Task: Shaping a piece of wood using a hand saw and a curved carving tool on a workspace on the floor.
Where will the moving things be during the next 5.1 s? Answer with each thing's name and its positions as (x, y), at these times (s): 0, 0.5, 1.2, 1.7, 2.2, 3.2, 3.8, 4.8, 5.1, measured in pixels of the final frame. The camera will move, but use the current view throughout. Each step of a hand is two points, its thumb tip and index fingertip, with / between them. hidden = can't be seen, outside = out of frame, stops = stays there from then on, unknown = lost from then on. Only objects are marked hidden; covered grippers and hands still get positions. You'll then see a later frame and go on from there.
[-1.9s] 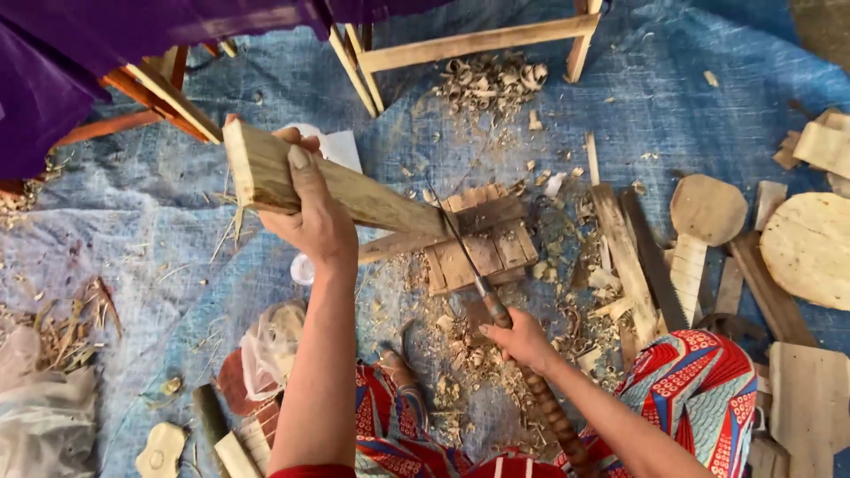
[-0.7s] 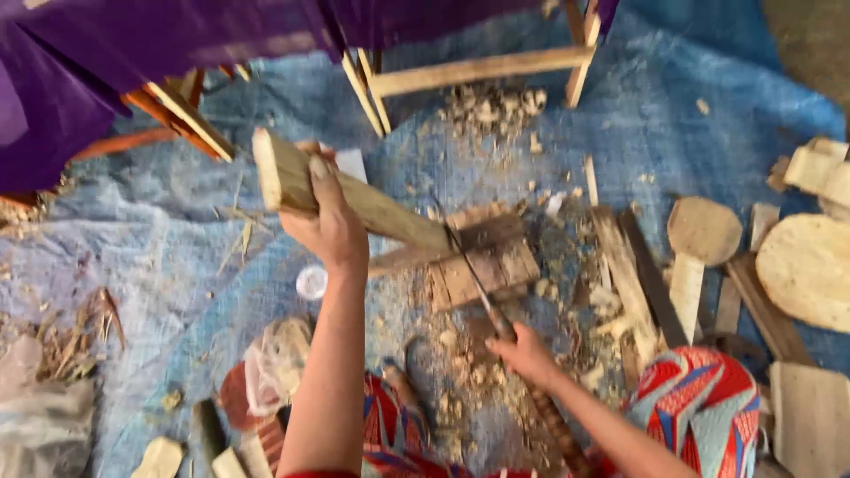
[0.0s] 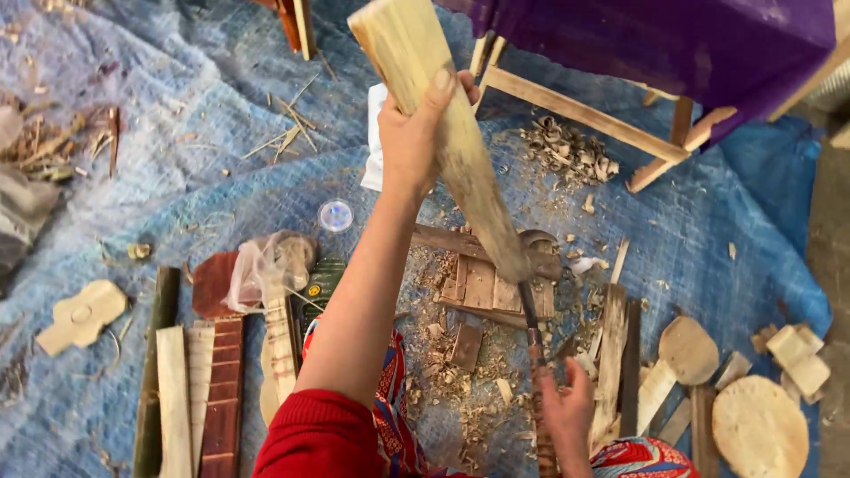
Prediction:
long pale wooden plank: (449, 133) (501, 184) (491, 211) (508, 228) (504, 191) (494, 152) (466, 135) (466, 170) (456, 164)
curved billhook knife with long wooden handle: (537, 353) (546, 359) (546, 359) (546, 359) (546, 359) (551, 363) (564, 374) (539, 365) (530, 358)
left hand: (445, 83)/(452, 74) (404, 58)/(422, 55) (418, 89)/(452, 103) (455, 103)/(489, 112) (518, 116)/(499, 109) (503, 117)/(488, 105) (454, 100)/(443, 93) (445, 112)/(419, 81) (426, 97)/(407, 76)
right hand: (546, 375)/(567, 362) (718, 413)/(656, 367) (639, 407)/(641, 391) (570, 391)/(551, 382) (550, 386)/(542, 378) (537, 393)/(544, 383) (536, 391)/(545, 382) (499, 379)/(507, 380) (492, 381)/(498, 379)

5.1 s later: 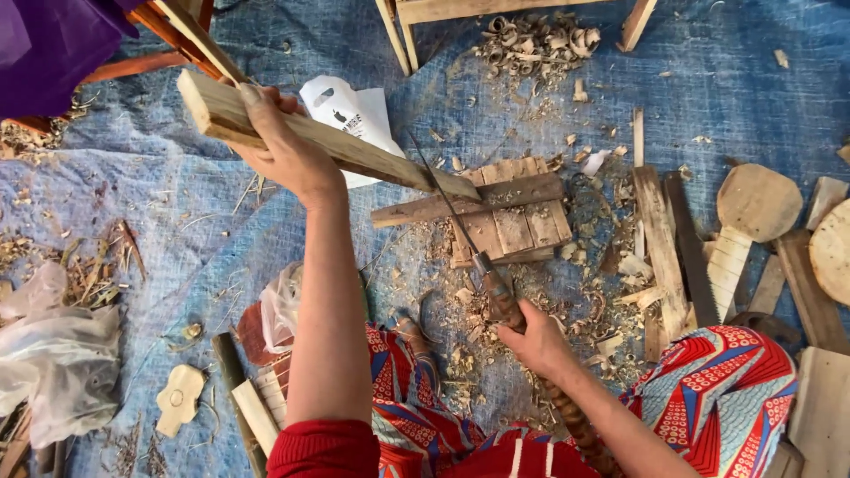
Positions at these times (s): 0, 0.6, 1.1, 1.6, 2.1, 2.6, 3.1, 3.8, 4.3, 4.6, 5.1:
long pale wooden plank: (332, 146) (336, 142) (331, 128) (335, 145) (327, 127) (330, 139) (328, 142) (329, 126) (328, 136) stops
curved billhook knife with long wooden handle: (503, 303) (507, 300) (496, 291) (496, 298) (505, 280) (480, 292) (481, 293) (489, 281) (486, 285) (483, 287) (480, 294)
left hand: (249, 100)/(238, 83) (273, 88)/(246, 69) (276, 91)/(241, 69) (267, 96)/(239, 77) (272, 90)/(242, 67) (264, 89)/(236, 67) (259, 92)/(233, 73) (264, 84)/(237, 63) (258, 78)/(228, 61) (267, 85)/(239, 61) (277, 96)/(255, 76)
right hand: (499, 329)/(506, 325) (502, 324)/(511, 320) (495, 331)/(502, 326) (489, 328)/(495, 319) (492, 302)/(500, 300) (471, 314)/(479, 313) (474, 314)/(482, 312) (484, 305)/(490, 305) (479, 301)/(490, 307) (478, 307)/(489, 308) (474, 317)/(488, 323)

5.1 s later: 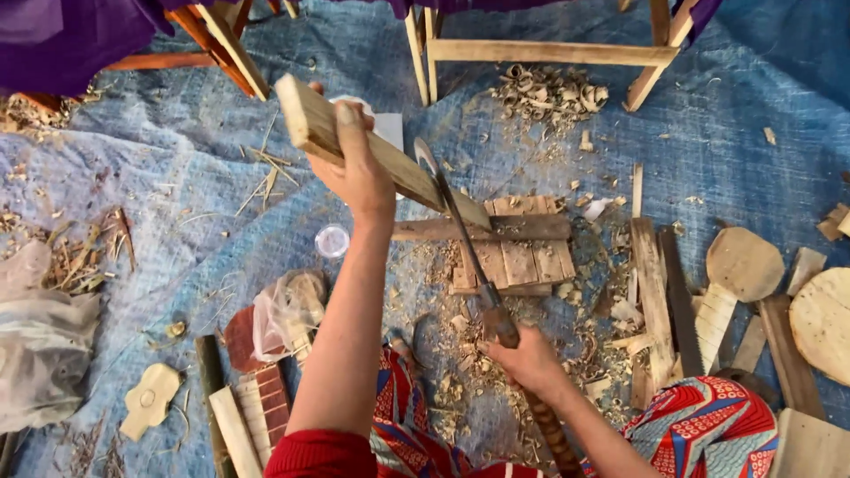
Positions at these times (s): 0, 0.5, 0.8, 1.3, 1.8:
curved billhook knife with long wooden handle: (501, 324) (513, 311) (500, 311) (493, 327) (499, 320)
left hand: (345, 112)/(322, 91) (328, 121)/(298, 98) (331, 124)/(299, 100) (338, 123)/(306, 98) (335, 114)/(309, 91)

